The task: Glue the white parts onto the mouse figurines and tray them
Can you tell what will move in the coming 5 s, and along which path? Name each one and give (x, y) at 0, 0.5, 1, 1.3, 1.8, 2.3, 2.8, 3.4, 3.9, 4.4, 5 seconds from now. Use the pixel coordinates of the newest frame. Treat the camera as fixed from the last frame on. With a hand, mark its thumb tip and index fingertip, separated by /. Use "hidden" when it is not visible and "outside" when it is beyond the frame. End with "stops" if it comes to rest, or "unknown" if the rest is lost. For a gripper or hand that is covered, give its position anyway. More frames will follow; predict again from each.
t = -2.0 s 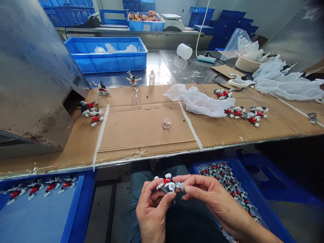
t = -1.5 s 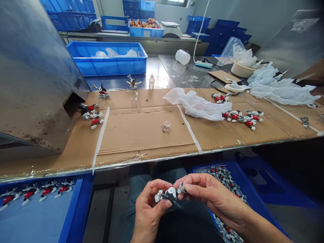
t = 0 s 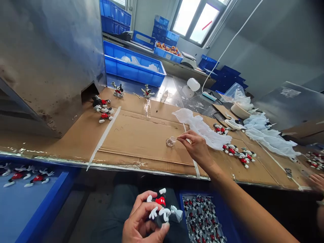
mouse figurine with red shorts: (158, 212) (158, 215) (151, 221) (151, 217) (155, 211) (157, 224) (160, 233) (161, 234) (161, 234) (163, 239) (159, 232)
thin glue applicator stick: (175, 139) (173, 140) (173, 141) (174, 140) (182, 175) hidden hidden hidden hidden hidden hidden
right hand: (178, 135)/(177, 141) (176, 135)/(175, 141) (176, 136)/(174, 142) (177, 135)/(176, 141) (186, 171)/(186, 176) (176, 205)/(174, 212) (174, 214)/(171, 224) (173, 215)/(171, 224) (173, 215)/(171, 225) (172, 221)/(173, 236) (174, 212)/(165, 216)

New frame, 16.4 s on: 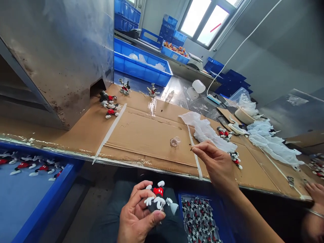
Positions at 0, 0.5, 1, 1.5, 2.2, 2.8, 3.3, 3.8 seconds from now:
mouse figurine with red shorts: (159, 198) (159, 207) (158, 205) (163, 216) (162, 227) stops
thin glue applicator stick: (190, 150) (183, 139) (187, 137) hidden hidden hidden hidden hidden
left hand: (164, 212)/(156, 200) (166, 225)/(158, 206) (162, 216)/(158, 199) (169, 226)/(161, 213) (175, 237)/(167, 227) (175, 237)/(166, 225) (176, 240)/(167, 228) (173, 237)/(166, 228)
right hand: (193, 147)/(192, 151) (186, 135)/(184, 140) (190, 133)/(188, 138) (180, 203)/(176, 210) (175, 211)/(173, 221) (171, 212)/(170, 222) (171, 213)/(169, 223) (175, 209)/(169, 208)

